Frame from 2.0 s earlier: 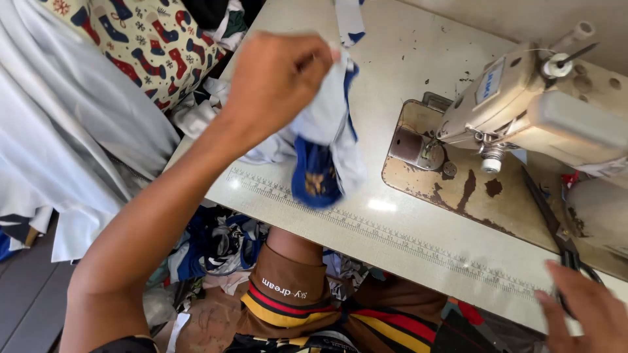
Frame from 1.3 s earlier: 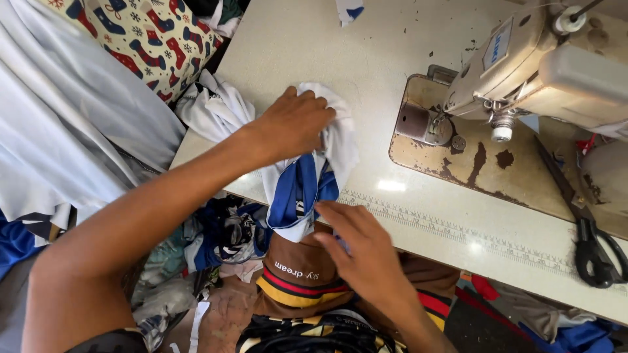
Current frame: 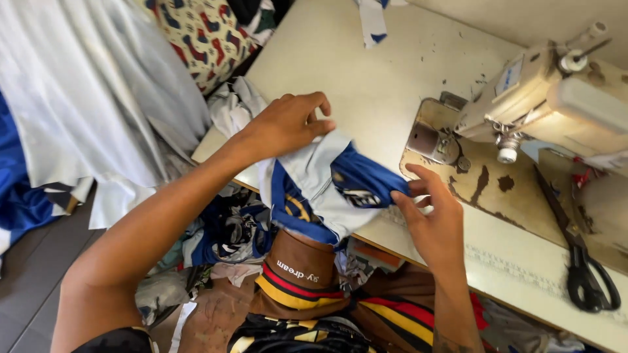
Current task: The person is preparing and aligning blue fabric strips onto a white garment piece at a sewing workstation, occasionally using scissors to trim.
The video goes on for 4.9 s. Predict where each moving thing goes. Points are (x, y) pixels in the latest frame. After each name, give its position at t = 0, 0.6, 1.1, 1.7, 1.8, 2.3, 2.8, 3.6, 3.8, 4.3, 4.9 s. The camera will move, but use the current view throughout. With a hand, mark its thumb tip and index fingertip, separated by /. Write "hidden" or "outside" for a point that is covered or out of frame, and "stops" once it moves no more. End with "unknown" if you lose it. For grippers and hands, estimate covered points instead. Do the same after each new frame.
white and blue jersey: (314, 181) (325, 181) (343, 192) (350, 199) (353, 202) (360, 197) (344, 193) (293, 161) (287, 166) (283, 160) (287, 159)
black-handled scissors: (571, 240) (571, 240) (571, 240) (571, 240) (571, 240) (571, 240) (571, 240) (570, 218) (545, 259) (423, 264) (448, 257)
left hand: (328, 125)/(327, 118) (350, 132)/(346, 142) (371, 156)/(361, 146) (346, 180)/(358, 159) (347, 185)/(347, 173) (349, 203)/(358, 193) (342, 196)/(349, 186) (366, 207)/(370, 201) (361, 215)/(366, 211) (351, 232)/(356, 229) (350, 230)/(354, 226)
right hand: (394, 194)/(409, 166) (350, 195)/(348, 190) (375, 191)/(383, 183) (374, 215)/(370, 202) (376, 213)/(373, 202) (385, 232)/(387, 220) (384, 229)/(384, 221) (554, 219)/(564, 213) (523, 232)/(517, 233) (374, 265)/(389, 258) (405, 244)/(409, 254)

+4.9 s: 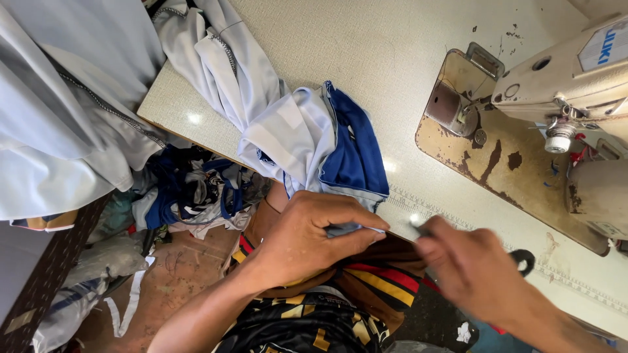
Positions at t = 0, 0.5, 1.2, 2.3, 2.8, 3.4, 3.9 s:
white and blue jersey: (294, 132) (302, 135) (382, 228) hidden (354, 340) (331, 199) (353, 188)
black-handled scissors: (461, 247) (540, 212) (529, 218) stops
left hand: (382, 238)/(386, 232) (386, 256)/(368, 218) unknown
right hand: (429, 242)/(428, 250) (516, 184)/(524, 197) (364, 248)/(327, 199) outside (467, 318)/(471, 303) (425, 249)/(437, 232) (399, 249)/(405, 230)

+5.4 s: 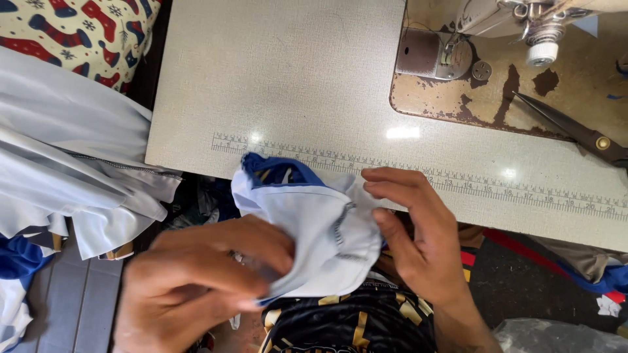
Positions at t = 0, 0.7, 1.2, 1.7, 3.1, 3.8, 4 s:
white and blue jersey: (309, 226) (228, 265) (240, 261) (271, 295) (286, 246) (279, 251) (208, 309)
left hand: (249, 295)/(263, 292) outside/(16, 343) (50, 253)/(42, 237) unknown
right hand: (373, 215)/(361, 193) (310, 259)/(316, 253) (351, 313)/(361, 295) (416, 293)/(399, 277) (434, 224)/(433, 222) (436, 242)/(433, 240) unknown

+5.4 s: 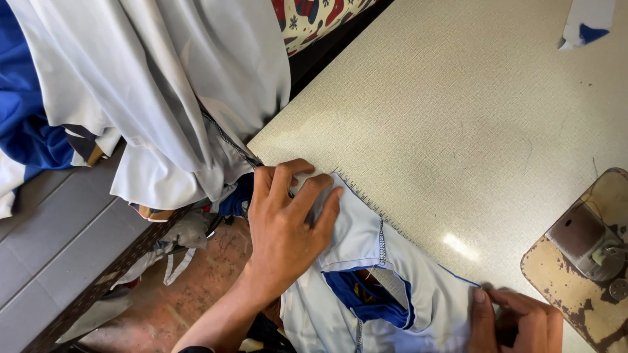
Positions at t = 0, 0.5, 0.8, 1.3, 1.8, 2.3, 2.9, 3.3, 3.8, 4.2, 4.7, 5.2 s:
white and blue jersey: (373, 279) (379, 287) (375, 285) (357, 287) (356, 285) (355, 283) (355, 281) (355, 285) (354, 282) stops
left hand: (339, 186)/(329, 180) (373, 213)/(329, 183) (375, 213)/(333, 182) (377, 215)/(336, 183) (386, 221)/(342, 196) (377, 221)/(338, 201) (386, 226)/(343, 200) (386, 224)/(345, 198) (380, 226)/(337, 191) (373, 220)/(332, 193) (379, 226)/(332, 197) (378, 223)/(333, 201)
right hand: (476, 290)/(490, 294) (477, 294)/(491, 296) (479, 297)/(488, 297) (469, 322)/(480, 308) (456, 343)/(466, 326) (472, 338)/(474, 323) (465, 318)/(474, 318) (464, 322)/(483, 325) (463, 321)/(482, 326) (461, 317)/(477, 322) (462, 323)/(474, 320) (464, 323)/(472, 322)

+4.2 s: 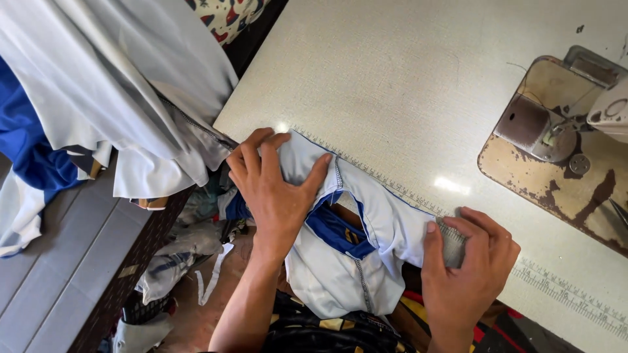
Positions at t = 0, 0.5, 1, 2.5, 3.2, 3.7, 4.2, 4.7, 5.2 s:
white and blue jersey: (348, 230) (347, 231) (345, 226) (342, 275) stops
long blue and white fabric strip: hidden hidden hidden outside outside outside outside (580, 286) (431, 267)
left hand: (328, 154)/(287, 140) (330, 155)/(288, 143) (331, 154)/(290, 146) (438, 237)/(434, 211) (428, 220)/(418, 196) (446, 240)/(452, 225) (459, 263)/(458, 236) (456, 262)/(459, 236) (359, 266)/(372, 264)
right hand: (433, 223)/(446, 222) (433, 226)/(444, 221) (435, 226)/(442, 224) outside outside outside outside outside (471, 317)/(477, 283)

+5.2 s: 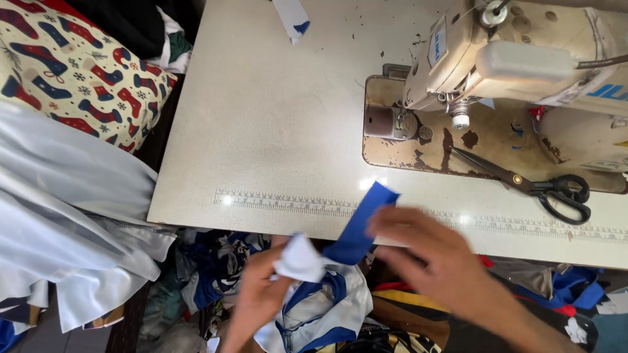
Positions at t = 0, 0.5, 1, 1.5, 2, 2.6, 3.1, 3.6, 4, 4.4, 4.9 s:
long blue and white fabric strip: (343, 240) (238, 271) (273, 243) (289, 241) (297, 236) (294, 202) (329, 171) (347, 191) (355, 194) (359, 181) (364, 184)
left hand: (303, 270)/(310, 263) (218, 266)/(235, 254) (248, 251)/(274, 223) (201, 274)/(213, 274) (206, 283)/(192, 284) (257, 233)/(287, 173) (232, 147)/(275, 128) (270, 171)/(295, 153) (268, 217)/(275, 206) (256, 167)/(242, 165) (303, 195)/(304, 175)
right hand: (378, 260)/(367, 233) (416, 217)/(403, 198) (298, 258)/(286, 224) (377, 231)/(370, 227) (403, 213)/(395, 211) (360, 227)/(360, 216) (404, 221)/(416, 203) (458, 190)/(479, 193) (474, 212)/(496, 209) (466, 216)/(459, 194) (449, 194)/(442, 186)

